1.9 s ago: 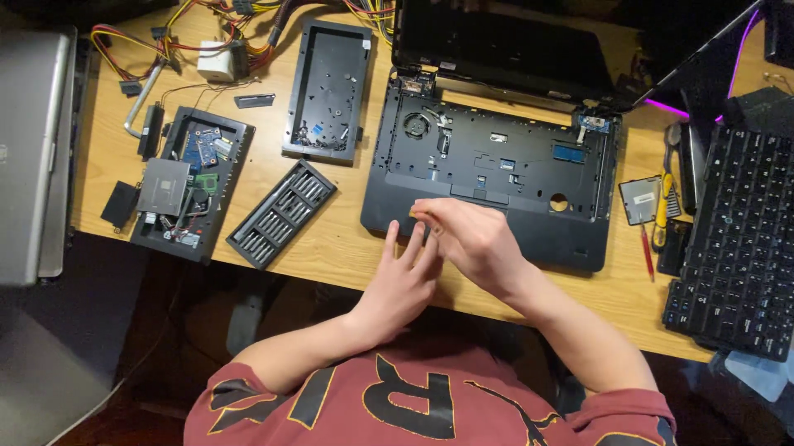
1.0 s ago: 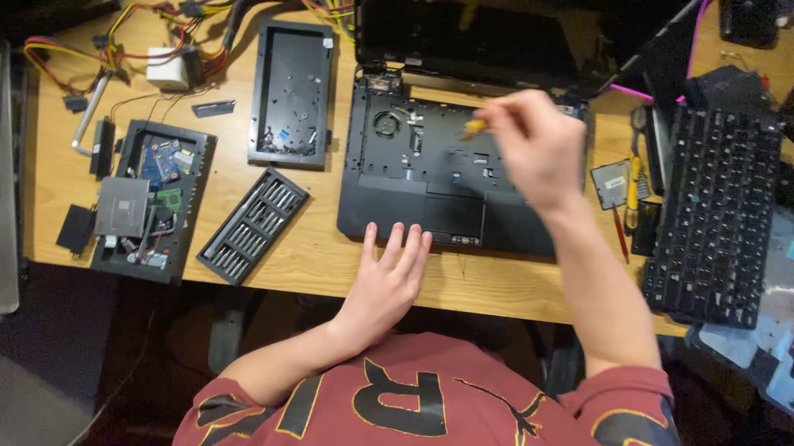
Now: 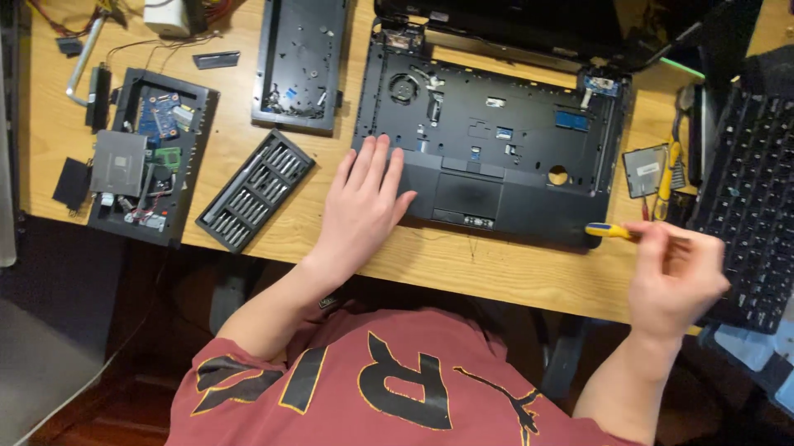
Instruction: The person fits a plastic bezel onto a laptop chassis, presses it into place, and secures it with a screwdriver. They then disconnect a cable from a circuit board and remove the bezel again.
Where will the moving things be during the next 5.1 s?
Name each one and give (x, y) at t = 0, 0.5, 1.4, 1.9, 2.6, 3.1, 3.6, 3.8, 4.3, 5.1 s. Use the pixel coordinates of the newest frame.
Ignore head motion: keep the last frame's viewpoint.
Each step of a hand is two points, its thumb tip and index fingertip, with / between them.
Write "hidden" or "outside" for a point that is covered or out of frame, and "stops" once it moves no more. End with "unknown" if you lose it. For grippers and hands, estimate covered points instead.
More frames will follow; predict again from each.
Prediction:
yellow and blue screwdriver: (613, 230) (643, 217) (626, 88) (567, 97) (638, 174) (640, 119) (648, 131) (652, 136) (662, 151) (662, 151)
left hand: (409, 195)/(395, 153) (406, 191)/(398, 150) (406, 189)/(397, 149) (408, 190)/(399, 150) (423, 220)/(410, 152) (417, 226)/(415, 161) (421, 228)/(418, 163) (419, 227)/(416, 163) (424, 224)/(416, 159) (395, 211)/(396, 180)
right hand: (656, 228)/(660, 234) (696, 218)/(696, 225) (676, 79)/(674, 82) (589, 77)/(595, 79) (630, 170)/(633, 171) (626, 130)/(649, 131) (614, 129)/(613, 120) (616, 122)/(614, 116) (580, 158)/(593, 133) (539, 235)/(541, 213)

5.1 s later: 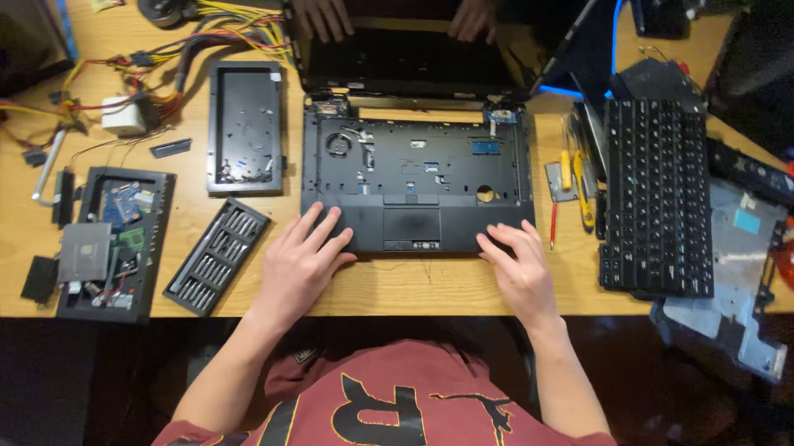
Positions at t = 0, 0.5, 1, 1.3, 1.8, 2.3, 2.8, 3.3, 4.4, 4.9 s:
black laptop keyboard: (658, 196) (658, 196) (658, 196) (658, 196) (645, 196) (641, 195) (470, 299) (442, 292) (465, 297) (569, 280)
left hand: (351, 259)/(346, 231) (335, 265)/(330, 244) (315, 266)/(309, 240) (350, 268)/(365, 239) (419, 288)/(438, 262) (417, 288)/(433, 267) (361, 273)/(385, 239) (311, 257)/(317, 278) (327, 274)/(331, 278) (371, 266)/(367, 254)
right hand: (485, 259)/(480, 238) (500, 262)/(505, 240) (522, 263)/(529, 248) (575, 257)/(583, 252) (626, 246)/(679, 235) (679, 247)/(691, 240) (546, 310)/(553, 295) (579, 250)/(565, 234) (602, 278)/(577, 278) (700, 281)/(683, 307)

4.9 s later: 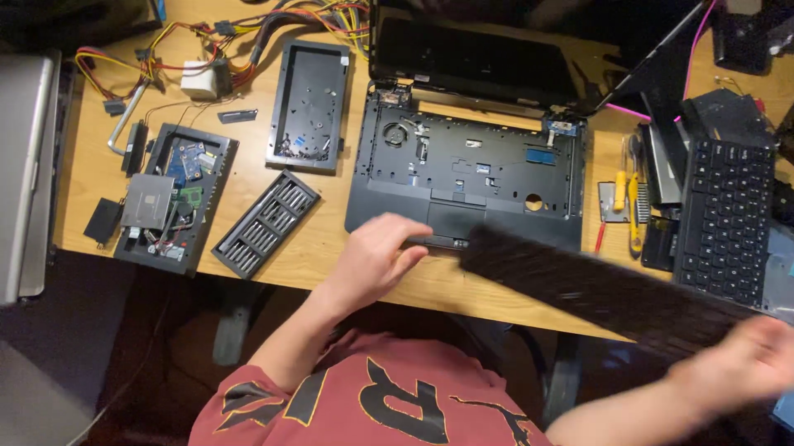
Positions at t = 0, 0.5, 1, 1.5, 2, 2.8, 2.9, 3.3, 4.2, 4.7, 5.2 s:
yellow and blue screwdriver: (620, 183) (620, 183) (620, 183) (620, 183) (620, 183) (620, 183) (620, 183) (598, 194) (620, 171) (667, 122) (629, 131)
black laptop keyboard: (614, 295) (730, 275) (702, 254) stops
left hand: (422, 244)/(419, 232) (414, 252)/(423, 212) (416, 249)/(425, 207) (422, 249)/(424, 204) (423, 247)/(424, 202) (424, 245)/(424, 201) (424, 245)/(424, 200) (423, 245)/(423, 200) (467, 226)/(472, 183) (502, 222)/(511, 182) (539, 211)/(547, 176)
right hand: (765, 317)/(738, 342) outside (749, 330)/(764, 320) (586, 247)/(589, 233) (529, 251)/(551, 217) (570, 231)/(576, 212) (598, 214)/(600, 200) (597, 207)/(595, 188) (616, 184)/(633, 182) (644, 127)/(656, 122) (612, 136)/(612, 130)

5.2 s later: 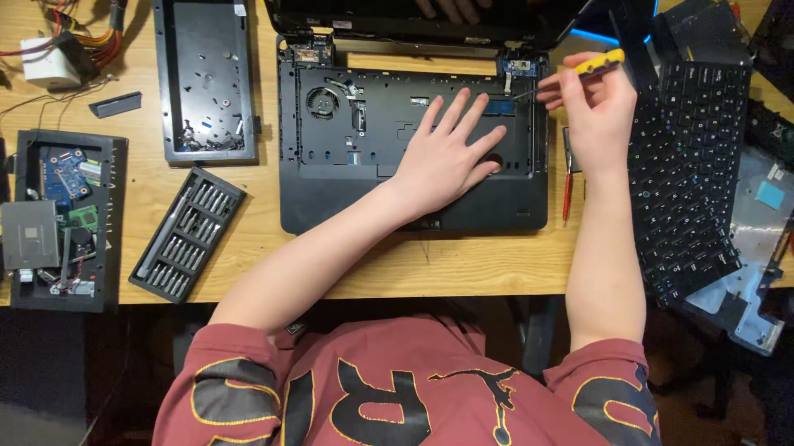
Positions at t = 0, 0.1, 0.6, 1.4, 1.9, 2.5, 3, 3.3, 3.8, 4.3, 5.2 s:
yellow and blue screwdriver: (588, 67) (585, 64) (581, 64) (572, 76) (493, 113) (465, 124) (460, 131) (438, 159) (432, 171) (439, 166) (585, 113)
left hand: (495, 171)/(500, 129) (495, 169)/(499, 129) (493, 169)/(499, 130) (409, 144)/(398, 74) (407, 154)/(398, 96) (407, 155)/(398, 99) (406, 154)/(399, 99) (407, 154)/(399, 98) (407, 151)/(401, 95) (407, 151)/(404, 95) (404, 126)/(412, 99)
right hand: (568, 71)/(568, 62) (563, 69)/(563, 63) (561, 67)/(562, 63) (544, 78)/(552, 70) (471, 108)/(466, 100) (448, 118)/(447, 111) (443, 120)/(444, 112) (427, 146)/(430, 135) (424, 142)/(431, 141) (428, 143)/(433, 139) (578, 77)/(570, 80)

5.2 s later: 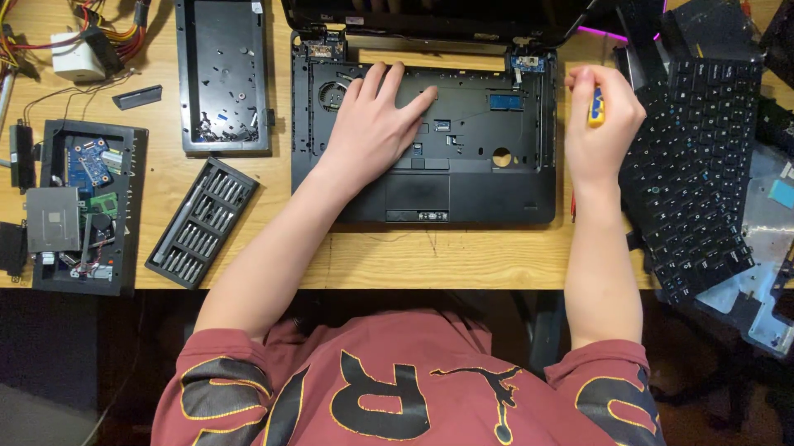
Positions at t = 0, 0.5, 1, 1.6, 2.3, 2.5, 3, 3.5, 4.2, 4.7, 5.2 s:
yellow and blue screwdriver: (595, 105) (582, 107) (577, 106) (564, 108) (560, 106) (554, 107) (550, 102) (575, 89) (570, 101) (587, 92) (586, 95)
left hand: (418, 119)/(426, 92) (416, 120)/(429, 90) (417, 114)/(421, 92) (398, 86)/(433, 89) (403, 101)/(427, 90) (400, 104)/(416, 94) (429, 187)/(447, 166) (393, 228)/(390, 172) (385, 238)/(399, 171) (384, 237)/(398, 173) (337, 134)/(325, 101)
right hand: (589, 71)/(581, 75) (571, 77)/(563, 80) (562, 75)/(555, 80) (548, 79)/(544, 86) (544, 84)/(549, 85) (537, 87)/(543, 86) (536, 82)/(532, 78) (561, 80)/(556, 68) (555, 85)/(550, 76) (567, 76)/(565, 65) (569, 83)/(566, 69)

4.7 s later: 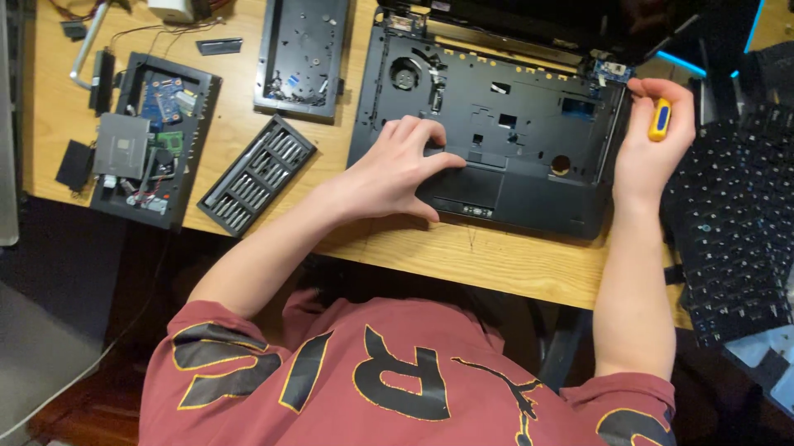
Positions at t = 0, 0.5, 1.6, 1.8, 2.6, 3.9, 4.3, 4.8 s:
yellow and blue screwdriver: (660, 119) (660, 122) (646, 122) (653, 121) (699, 139) (689, 137) (659, 126) (676, 130)
left hand: (429, 223)/(459, 162) (407, 113)/(404, 78) (385, 88)/(365, 58) (388, 88)/(365, 59) (381, 73)/(367, 54) (371, 64)/(364, 21) (378, 76)/(361, 28) (380, 78)/(378, 41)
right hand: (642, 99)/(644, 88) (644, 107)/(645, 92) (635, 108)/(628, 100) (638, 107)/(633, 97) (685, 110)/(691, 98) (672, 106)/(679, 99) (640, 107)/(642, 96) (655, 102)/(660, 93)

